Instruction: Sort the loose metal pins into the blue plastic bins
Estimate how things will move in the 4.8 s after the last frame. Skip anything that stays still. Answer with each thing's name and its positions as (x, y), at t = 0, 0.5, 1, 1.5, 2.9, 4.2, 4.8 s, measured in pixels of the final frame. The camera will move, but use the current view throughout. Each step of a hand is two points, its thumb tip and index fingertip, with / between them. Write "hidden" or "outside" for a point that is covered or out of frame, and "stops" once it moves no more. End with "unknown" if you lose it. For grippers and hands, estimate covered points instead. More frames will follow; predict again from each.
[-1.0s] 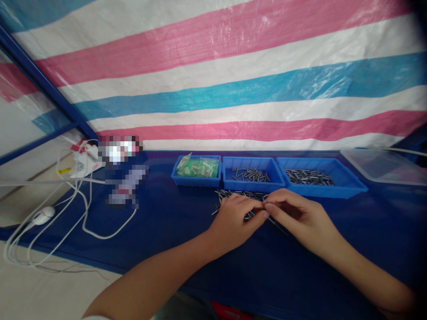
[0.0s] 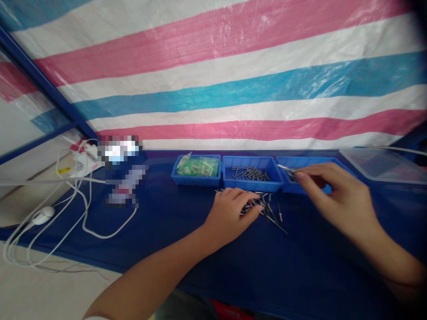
metal rivet pin: hidden hidden hidden (265, 204) (269, 187) hidden hidden
left hand: (262, 210)/(261, 201) (259, 217)/(258, 215) (262, 215)/(260, 214) (264, 206)/(266, 206) (266, 210)/(259, 194) (260, 210)/(259, 210) (257, 202)/(261, 200)
right hand: (299, 178)/(294, 177) (279, 191)/(274, 187) (270, 206)/(264, 209) (261, 209)/(257, 209) (284, 190)/(280, 191) (261, 214)/(252, 206) (265, 203)/(260, 201)

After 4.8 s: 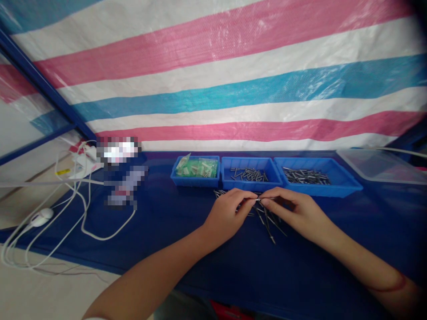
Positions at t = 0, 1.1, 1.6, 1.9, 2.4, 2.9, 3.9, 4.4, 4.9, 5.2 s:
metal rivet pin: (257, 199) (279, 177) hidden hidden hidden hidden hidden hidden hidden hidden
left hand: (256, 203)/(259, 201) (261, 211)/(259, 199) (269, 230)/(264, 219) (266, 227)/(258, 217) (262, 210)/(265, 208) (257, 202)/(257, 199) unknown
right hand: (263, 203)/(259, 201) (285, 188)/(279, 187) (288, 182)/(286, 177) (270, 205)/(266, 209) (264, 208)/(261, 216) (262, 207)/(254, 208) (304, 166)/(302, 162) (268, 207)/(263, 204) (261, 207)/(262, 212) (265, 197)/(258, 190)

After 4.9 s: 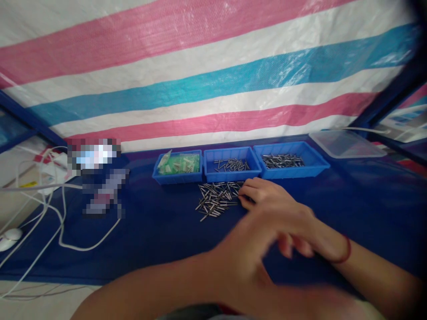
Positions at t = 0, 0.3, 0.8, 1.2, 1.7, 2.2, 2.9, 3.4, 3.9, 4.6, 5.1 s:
metal rivet pin: hidden (235, 182) (230, 182) (230, 183) (229, 186) (255, 151) hidden hidden hidden hidden hidden
metal rivet pin: hidden hidden hidden hidden hidden hidden hidden (235, 188) (234, 184) (234, 187) (273, 156)
metal rivet pin: (263, 217) (263, 217) (263, 217) (263, 217) (263, 217) (263, 217) (263, 217) (258, 222) (259, 248) (259, 248) (262, 240)
metal rivet pin: (253, 220) (253, 220) (253, 220) (253, 220) (253, 220) (253, 220) (244, 216) (234, 212) (241, 250) stops
left hand: (274, 239)/(263, 223) (227, 178)/(231, 180) (229, 185)/(233, 178) (232, 189)/(234, 180) (236, 192)/(236, 192) (224, 180)/(224, 182) (249, 219)/(251, 217) (237, 194)/(238, 192) (234, 190)/(233, 186) (236, 192)/(234, 188) (268, 265)/(274, 244)
right hand: (242, 197)/(244, 202) (244, 187)/(238, 181) (231, 181)/(231, 179) (232, 185)/(230, 180) (234, 188)/(230, 188) (266, 158)/(262, 160) (250, 176)/(244, 174) (238, 190)/(235, 190) (237, 186)/(236, 188) (239, 188)/(236, 191) (275, 155)/(275, 157)

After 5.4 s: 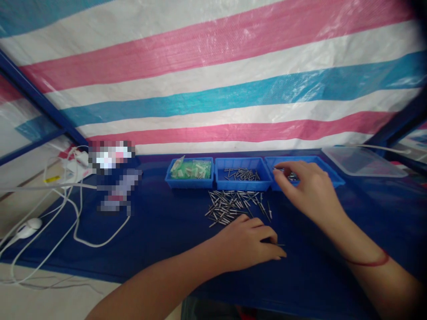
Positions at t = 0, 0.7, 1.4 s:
metal rivet pin: (279, 245) (247, 189) (241, 185)
left hand: (280, 260)/(283, 255) (251, 202)/(252, 193) (246, 200)/(245, 202)
right hand: (277, 172)/(275, 169) (255, 196)/(252, 198) (246, 200)/(241, 197)

